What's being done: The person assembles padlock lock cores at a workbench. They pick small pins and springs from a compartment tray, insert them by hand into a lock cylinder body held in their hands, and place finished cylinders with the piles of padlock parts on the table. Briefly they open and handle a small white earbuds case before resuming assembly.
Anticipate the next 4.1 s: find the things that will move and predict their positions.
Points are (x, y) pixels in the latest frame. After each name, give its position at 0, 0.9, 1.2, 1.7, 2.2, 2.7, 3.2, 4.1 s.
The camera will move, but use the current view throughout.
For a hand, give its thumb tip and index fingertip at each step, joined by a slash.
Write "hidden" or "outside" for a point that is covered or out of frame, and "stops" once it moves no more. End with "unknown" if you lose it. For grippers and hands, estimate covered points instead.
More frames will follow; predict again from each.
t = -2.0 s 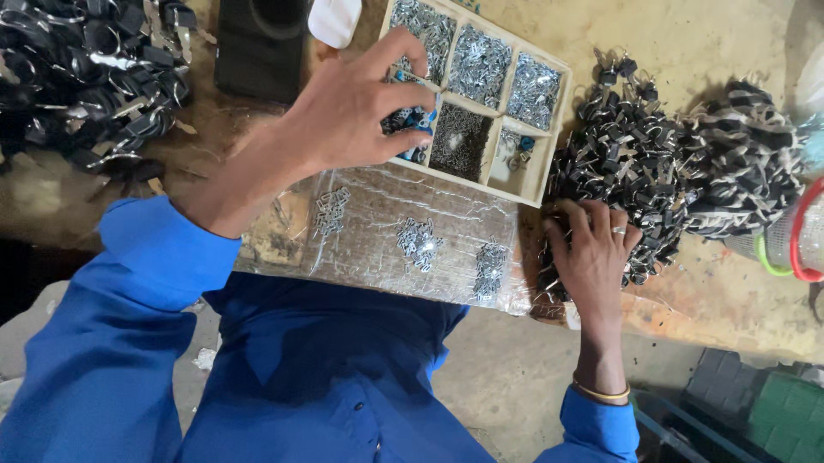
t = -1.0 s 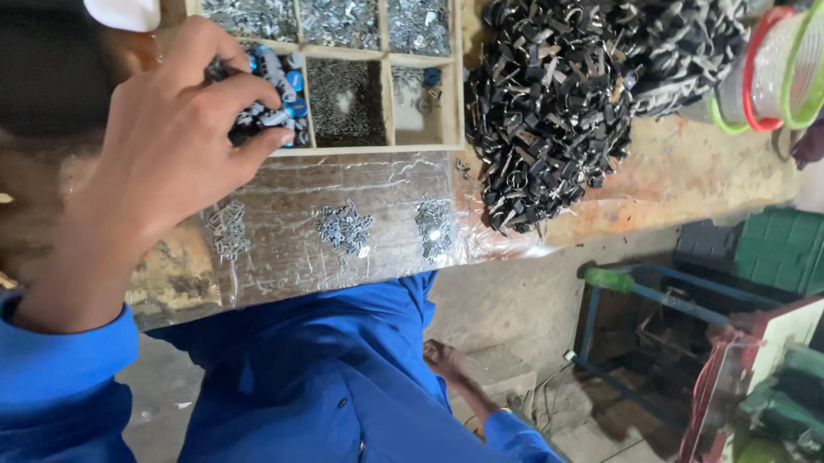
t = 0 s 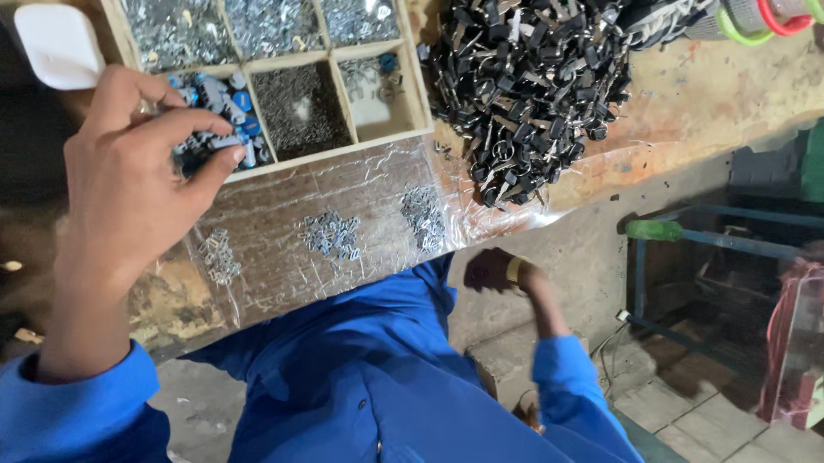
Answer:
blue-capped metal lock cylinder: hidden hidden hidden (261, 155) (276, 121) (265, 112) (258, 92) (239, 49)
black-headed keys on a ring: hidden hidden hidden (556, 173) (500, 204) (517, 183) hidden hidden
left hand: (237, 153)/(222, 134) (245, 168)/(223, 157) (241, 161)/(219, 139) (275, 160)/(255, 142) (290, 127)/(271, 110) (277, 119)/(259, 105) (261, 101)/(246, 75) (237, 66)/(221, 35)
right hand: (461, 281)/(457, 283) (456, 183)/(473, 88) (493, 203)/(490, 183) (530, 162)/(526, 154) (466, 203)/(475, 189) (492, 161)/(498, 164) (385, 175)/(377, 145) (295, 59)/(288, 38)

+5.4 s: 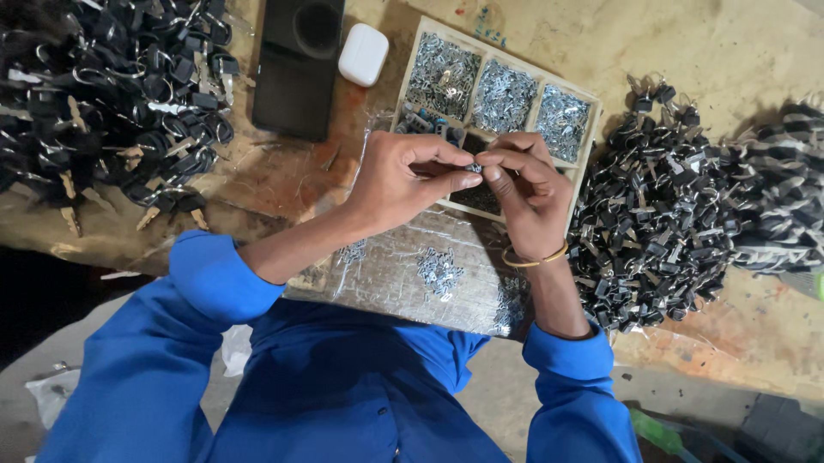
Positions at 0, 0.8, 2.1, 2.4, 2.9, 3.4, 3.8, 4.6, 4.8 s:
right hand: (484, 170)/(483, 158) (491, 171)/(498, 151) (486, 174)/(489, 165) (499, 163)/(506, 152) (493, 173)/(497, 165) (486, 173)/(489, 165) (496, 170)/(497, 160) (495, 173)/(499, 158) (490, 179)/(498, 170)

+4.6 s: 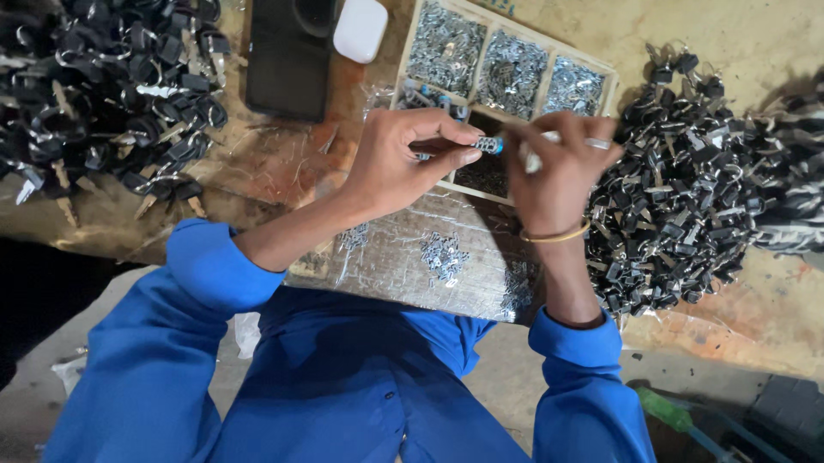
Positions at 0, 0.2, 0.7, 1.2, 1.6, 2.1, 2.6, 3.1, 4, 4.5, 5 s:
blue-capped metal lock cylinder: (488, 145) (487, 145) (489, 149) (484, 149) (482, 147) (490, 147) (490, 150) (481, 168) (310, 299) (389, 336) (401, 345)
black-headed keys on a ring: (518, 225) (518, 225) (518, 225) (518, 225) (518, 225) (518, 225) (518, 225) (514, 247) (511, 260) stops
left hand: (471, 153)/(474, 138) (471, 154)/(472, 141) (472, 157)/(471, 145) (473, 156)/(475, 143) (472, 154)/(474, 141) (470, 155)/(474, 142) (469, 158)/(474, 148) (467, 176)/(465, 165) (303, 314)/(299, 292) (379, 353)/(378, 335) (391, 355)/(389, 341)
right hand: (500, 149)/(503, 133) (495, 156)/(502, 146) (503, 152)/(507, 143) (503, 149)/(507, 140) (498, 152)/(500, 140) (519, 153)/(507, 115) (542, 161)/(530, 168) (515, 262)/(525, 254) (350, 320)/(366, 277) (413, 351)/(416, 347) (409, 352)/(425, 349)

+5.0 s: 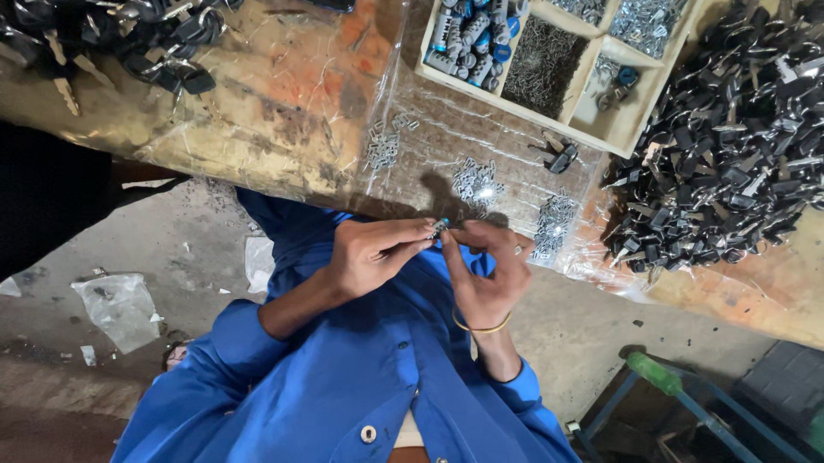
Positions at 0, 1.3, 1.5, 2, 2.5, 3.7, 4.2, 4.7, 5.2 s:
blue-capped metal lock cylinder: (439, 229) (445, 241) (445, 240) (445, 238) (445, 239) (445, 239) (446, 240) (444, 238) (449, 245)
left hand: (425, 242)/(426, 224) (431, 254)/(430, 237) (432, 252)/(431, 236) (432, 251)/(430, 236) (436, 250)/(432, 235) (435, 255)/(431, 235) (435, 257)/(432, 241) (434, 253)/(430, 234) (425, 261)/(431, 249)
right hand: (447, 238)/(465, 232) (517, 233)/(541, 215) (506, 252)/(542, 226) (497, 266)/(535, 239) (471, 258)/(476, 250) (460, 262)/(467, 258) (466, 266)/(479, 245) (464, 260)/(473, 258) (448, 263)/(471, 251)

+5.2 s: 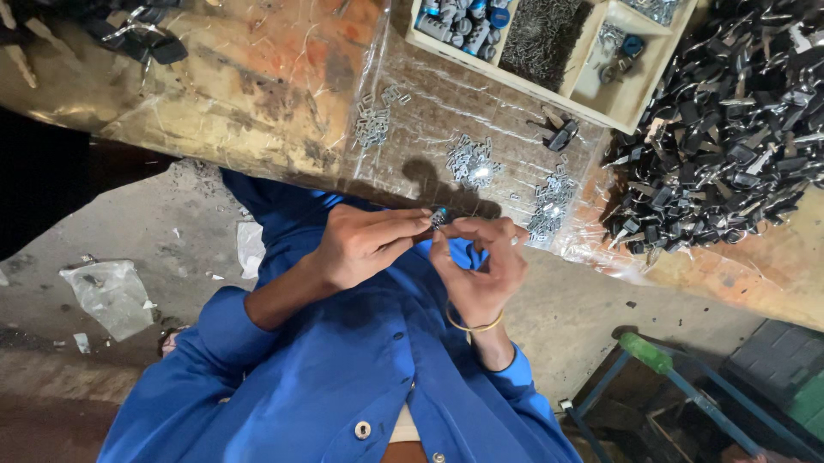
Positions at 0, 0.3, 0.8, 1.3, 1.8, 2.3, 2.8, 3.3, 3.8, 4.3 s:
blue-capped metal lock cylinder: (439, 217) (439, 220) (434, 219) (436, 221) (434, 228) (431, 236) (433, 226) (432, 228) (432, 246) hidden
black-headed keys on a ring: (559, 134) (559, 134) (559, 134) (559, 134) (559, 134) (513, 181) (469, 226) (452, 230) (447, 241) hidden
left hand: (414, 235)/(421, 222) (417, 236)/(422, 224) (424, 235)/(420, 218) (424, 238)/(420, 218) (415, 258)/(436, 248) (428, 243)/(426, 223) (430, 235)/(425, 217) (424, 248)/(421, 222) (427, 241)/(406, 233) (420, 328)/(422, 304)
right hand: (438, 237)/(462, 223) (438, 241)/(458, 230) (476, 246)/(485, 236) (440, 237)/(451, 229) (428, 257)/(441, 242) (543, 195)/(574, 181) (469, 238)/(479, 216) (450, 244)/(463, 226) (446, 265)/(453, 254) (689, 153)/(731, 125)

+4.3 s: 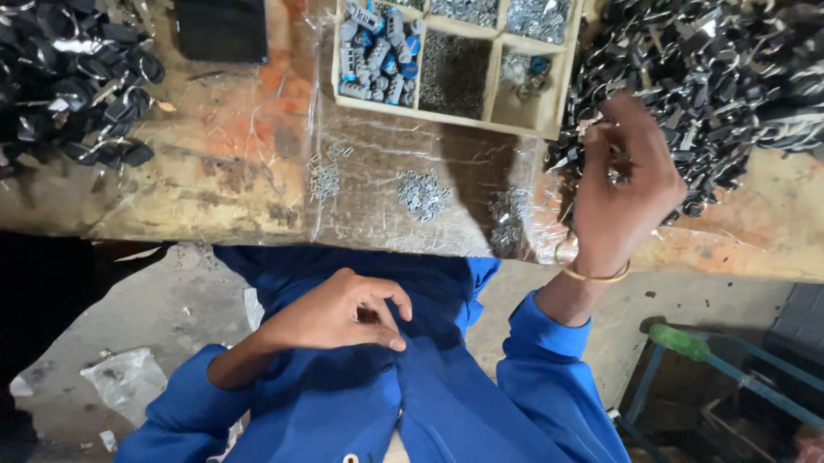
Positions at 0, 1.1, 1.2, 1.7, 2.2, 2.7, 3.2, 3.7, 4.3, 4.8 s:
left hand: (400, 345)/(400, 322) (391, 9)/(405, 2) outside outside outside outside outside outside outside outside
right hand: (592, 137)/(615, 106) (488, 144)/(500, 120) (486, 135)/(495, 117) (433, 31)/(447, 14) outside outside outside outside outside outside

